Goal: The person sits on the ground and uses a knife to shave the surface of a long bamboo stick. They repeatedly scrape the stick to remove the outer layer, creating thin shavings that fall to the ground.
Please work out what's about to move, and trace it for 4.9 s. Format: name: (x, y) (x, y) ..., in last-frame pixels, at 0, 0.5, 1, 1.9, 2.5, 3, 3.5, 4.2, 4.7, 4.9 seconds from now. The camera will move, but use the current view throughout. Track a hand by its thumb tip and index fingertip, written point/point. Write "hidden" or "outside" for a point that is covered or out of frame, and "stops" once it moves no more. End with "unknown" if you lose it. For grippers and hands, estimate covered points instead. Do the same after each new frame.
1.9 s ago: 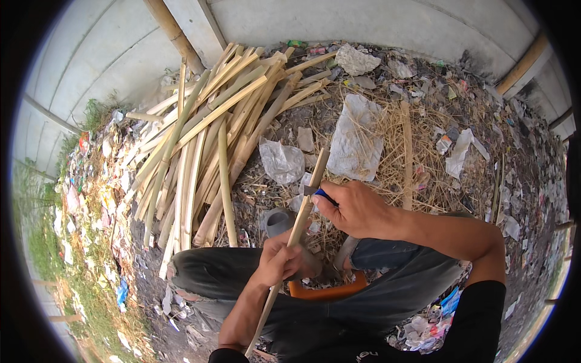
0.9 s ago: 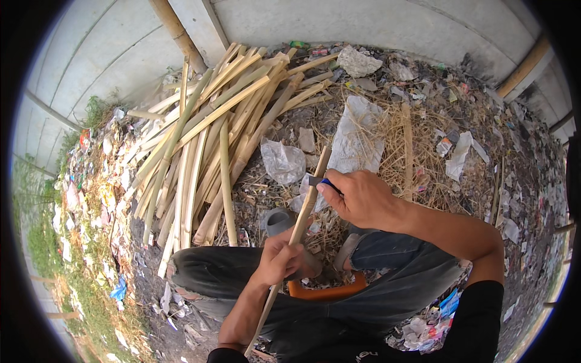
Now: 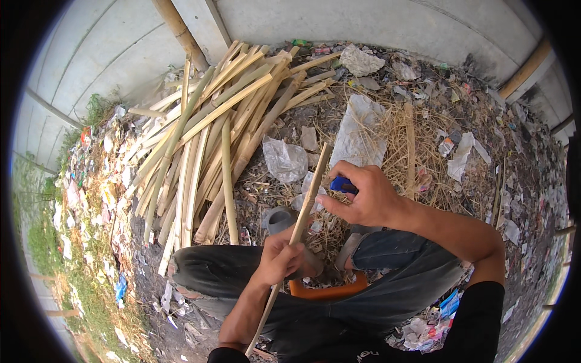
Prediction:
long bamboo strip: (296, 240) (298, 242) (297, 242) (297, 241) (296, 240) (298, 242) (297, 237) (335, 206) (317, 208) (322, 208)
blue utility knife: (343, 185) (330, 200) (347, 156) (332, 189) (335, 197) (327, 204) (337, 185) (386, 130) (359, 138) (370, 127)
left hand: (301, 245)/(308, 219) (305, 244)/(309, 216) (301, 246)/(311, 221) (300, 244)/(310, 220) (300, 245)/(309, 220) (305, 244)/(309, 217) (298, 233)/(308, 215) (315, 245)/(327, 225) (297, 236)/(319, 225) (301, 237)/(323, 228)
right hand: (322, 201)/(333, 186) (321, 210)/(324, 196) (335, 161)/(348, 166) (322, 190)/(335, 193) (322, 215)/(330, 208) (323, 211)/(323, 197) (313, 201)/(334, 197) (361, 119)/(368, 134) (347, 139)/(353, 146) (360, 123)/(368, 136)

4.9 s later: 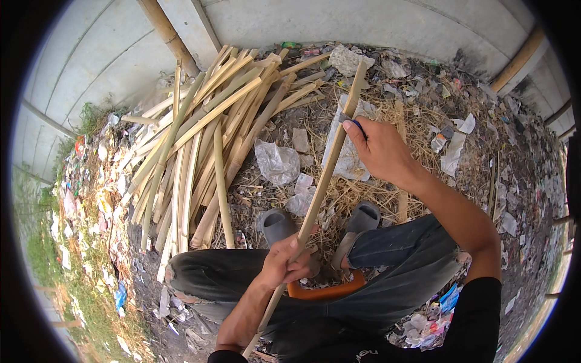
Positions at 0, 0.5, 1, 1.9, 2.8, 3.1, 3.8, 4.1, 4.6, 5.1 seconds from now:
long bamboo strip: (314, 209) (310, 209) (314, 210) (310, 209) (302, 204) (316, 198) (323, 190) (319, 190) (313, 187) (317, 183)
blue utility knife: (358, 127) (340, 163) (362, 117) (354, 125) (319, 201) (342, 154) (344, 166) (338, 172) (331, 167) (331, 168)
left hand: (294, 239)/(315, 229) (291, 238)/(311, 229) (295, 238)/(315, 228) (291, 238)/(310, 228) (283, 230)/(303, 220) (301, 245)/(317, 225) (310, 249)/(318, 233) (309, 247)/(315, 230) (305, 243)/(310, 225) (315, 250)/(315, 222)
right hand: (348, 124)/(357, 136) (334, 153)/(344, 163) (349, 119)/(357, 135) (344, 125)/(351, 138) (307, 206)/(321, 202) (321, 151)/(330, 158) (339, 152)/(352, 160) (333, 161)/(345, 165) (316, 181)/(330, 183) (315, 171)/(324, 177)

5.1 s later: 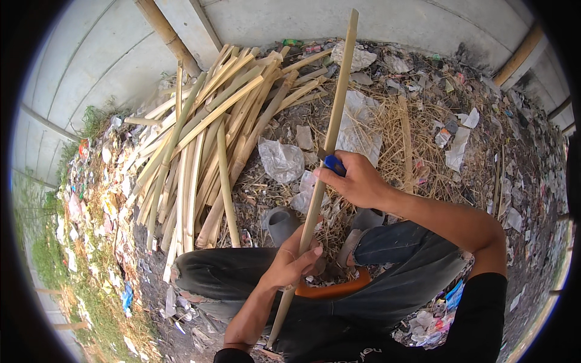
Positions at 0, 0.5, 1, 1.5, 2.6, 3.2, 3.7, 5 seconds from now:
long bamboo strip: (321, 180) (344, 157) (332, 154) (327, 157) (330, 158) (332, 159) (330, 160) (333, 165)
blue utility knife: (336, 165) (371, 115) (332, 180) (325, 191) (328, 197) (328, 203) (325, 210) (326, 210)
left hand: (320, 248)/(320, 219) (321, 246)/(325, 227) (314, 238)/(313, 217) stops
right hand: (319, 168)/(329, 174) (361, 117)/(372, 128) (327, 176)/(340, 181) (318, 191)/(331, 193) (312, 203)/(337, 210) (310, 211)/(333, 216) (310, 219)/(335, 218) (316, 219)/(326, 215)

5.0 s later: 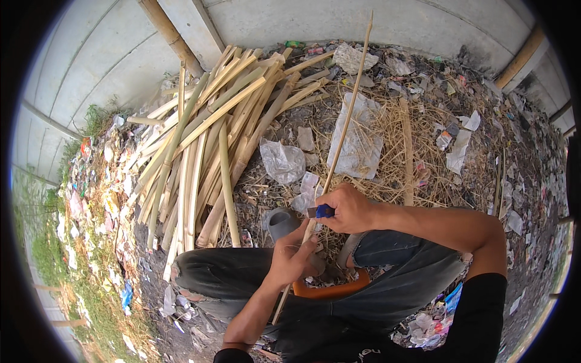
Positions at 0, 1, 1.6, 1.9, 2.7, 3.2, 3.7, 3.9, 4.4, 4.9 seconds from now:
long bamboo strip: (333, 167) (312, 164) (321, 163) (326, 164) (316, 161) (333, 163) (312, 167) (307, 168) (312, 158) (302, 157)
blue utility knife: (326, 211) (336, 175) (319, 210) (323, 210) (325, 204) (324, 212) (319, 205) (315, 221) (317, 226) (317, 231)
left hand: (314, 239)/(311, 220) (304, 236)/(308, 213) (308, 236)/(309, 217) (309, 240)/(312, 225) (309, 236)/(298, 211) (315, 243)/(307, 219) (303, 233)/(306, 213) (300, 231)/(304, 212) (305, 235)/(299, 206) (303, 239)/(297, 208)
right hand: (316, 220)/(326, 216) (328, 181)/(340, 181) (313, 210)/(330, 212) (310, 217)/(332, 220) (311, 221)/(322, 211) (321, 226)/(330, 220) (310, 218)/(323, 208) (308, 227)/(325, 221) (310, 236)/(322, 228) (310, 242)/(323, 233)

